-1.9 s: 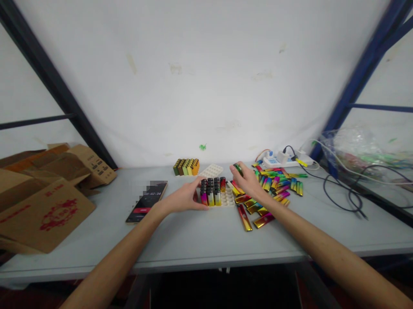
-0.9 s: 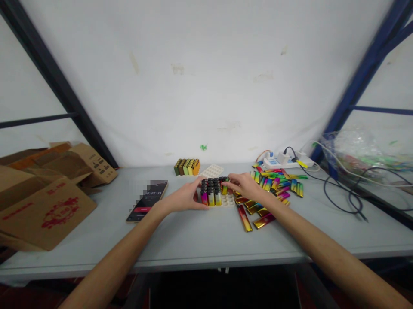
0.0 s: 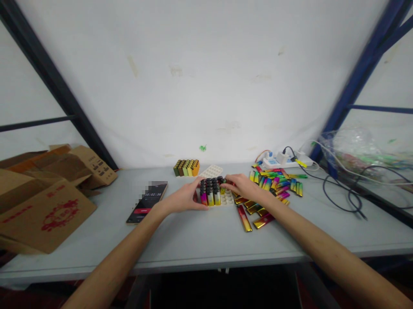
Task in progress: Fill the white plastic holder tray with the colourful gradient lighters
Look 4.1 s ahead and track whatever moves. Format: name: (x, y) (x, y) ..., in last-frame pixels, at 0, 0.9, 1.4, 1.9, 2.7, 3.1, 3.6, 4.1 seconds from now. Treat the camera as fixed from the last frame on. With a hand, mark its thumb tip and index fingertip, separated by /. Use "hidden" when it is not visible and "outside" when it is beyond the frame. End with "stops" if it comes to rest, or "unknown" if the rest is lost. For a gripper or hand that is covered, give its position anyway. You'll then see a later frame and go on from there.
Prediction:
blue-gold gradient lighter: hidden hidden hidden hidden (248, 163) (245, 161) (242, 164) (242, 171)
right hand: (220, 186)/(228, 189) (252, 168)/(256, 170) (246, 170)/(248, 171) (255, 169)/(251, 168) (247, 166)/(246, 160) (240, 165)/(239, 164) (237, 164)/(239, 172) (236, 170)/(242, 177)

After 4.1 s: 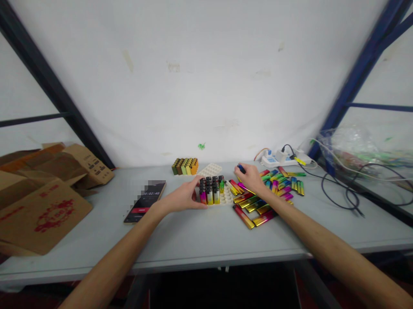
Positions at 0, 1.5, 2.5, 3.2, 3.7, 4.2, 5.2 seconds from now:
blue-gold gradient lighter: (241, 169) (222, 187) stops
green-gold gradient lighter: hidden hidden hidden hidden (240, 167) (239, 170) (248, 169)
purple-gold gradient lighter: (264, 218) (264, 218) (264, 218) (254, 202) stops
right hand: (236, 169)/(241, 175) (220, 188)/(228, 191) (270, 223)/(259, 195) (250, 194)/(247, 192) (238, 161)/(235, 170) (238, 167)/(237, 167) (241, 166)/(248, 180)

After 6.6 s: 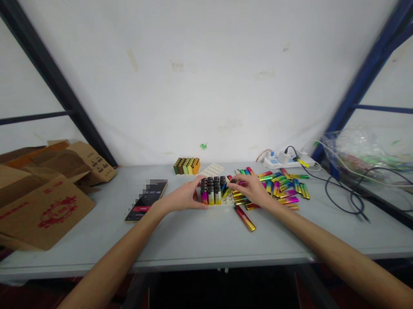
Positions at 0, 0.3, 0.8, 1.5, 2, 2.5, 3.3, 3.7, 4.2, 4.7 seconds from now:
red-gold gradient lighter: (245, 218) (245, 218) (245, 218) (246, 218) (238, 184) (242, 180) (247, 175) (241, 175) (227, 193) (225, 194)
right hand: (228, 185)/(233, 188) (223, 192)/(228, 191) (239, 175)/(253, 186) (238, 220)/(251, 213) (237, 184)/(240, 188) unknown

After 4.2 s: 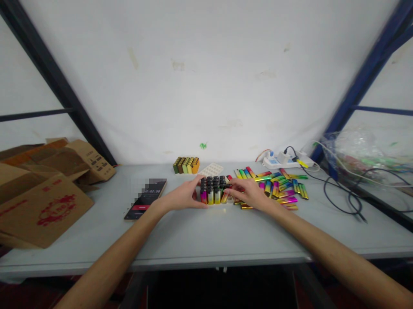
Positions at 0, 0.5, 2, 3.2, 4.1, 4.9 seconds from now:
magenta-gold gradient lighter: hidden hidden (250, 179) (241, 174) (247, 174) (233, 182)
right hand: (226, 191)/(231, 193) (223, 198)/(228, 196) (245, 182)/(244, 181) (240, 171)/(242, 183) (243, 167)/(245, 180) (232, 176)/(231, 177)

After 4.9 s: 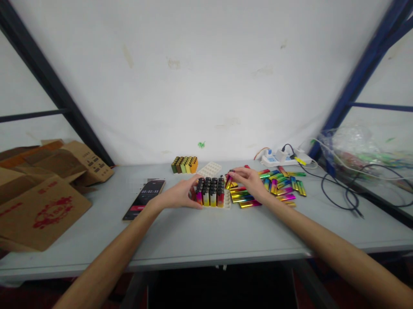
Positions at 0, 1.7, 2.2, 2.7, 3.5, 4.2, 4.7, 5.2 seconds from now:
white plastic holder tray with lighters: (212, 197) (207, 198) (204, 194) (207, 188) (214, 190) stops
magenta-gold gradient lighter: (229, 180) (221, 184) (219, 179) stops
silver-gold gradient lighter: hidden hidden (228, 185) (234, 172) (243, 170) (238, 172) (232, 179) (227, 184)
left hand: (203, 208)/(207, 182) (197, 210)/(202, 181) (194, 205)/(198, 176) (200, 201)/(200, 174) (205, 203)/(206, 173) stops
right hand: (230, 175)/(229, 176) (231, 182)/(222, 180) (228, 185)/(227, 185) (233, 179)/(233, 178) (239, 167)/(246, 178) (235, 171)/(241, 177) (232, 173)/(237, 181) (227, 184)/(230, 189)

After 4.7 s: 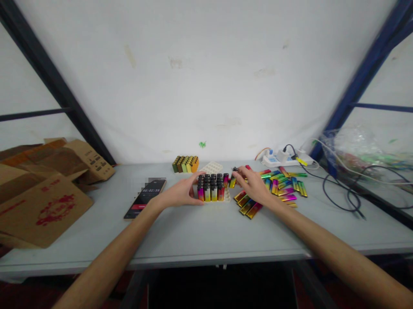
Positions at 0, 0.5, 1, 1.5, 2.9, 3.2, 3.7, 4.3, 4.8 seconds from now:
silver-gold gradient lighter: (233, 179) (228, 184) (226, 185) (226, 185) (226, 185) (226, 185) hidden hidden hidden
red-gold gradient lighter: (235, 181) (235, 181) (235, 181) (237, 177) (246, 171) (235, 183) (228, 188) stops
right hand: (232, 173)/(238, 181) (228, 184)/(231, 189) (236, 182)/(233, 180) (238, 180)/(235, 181) (237, 169)/(242, 175) (231, 178)/(236, 182) (228, 182)/(231, 186) (227, 187)/(229, 186) (235, 188)/(239, 190)

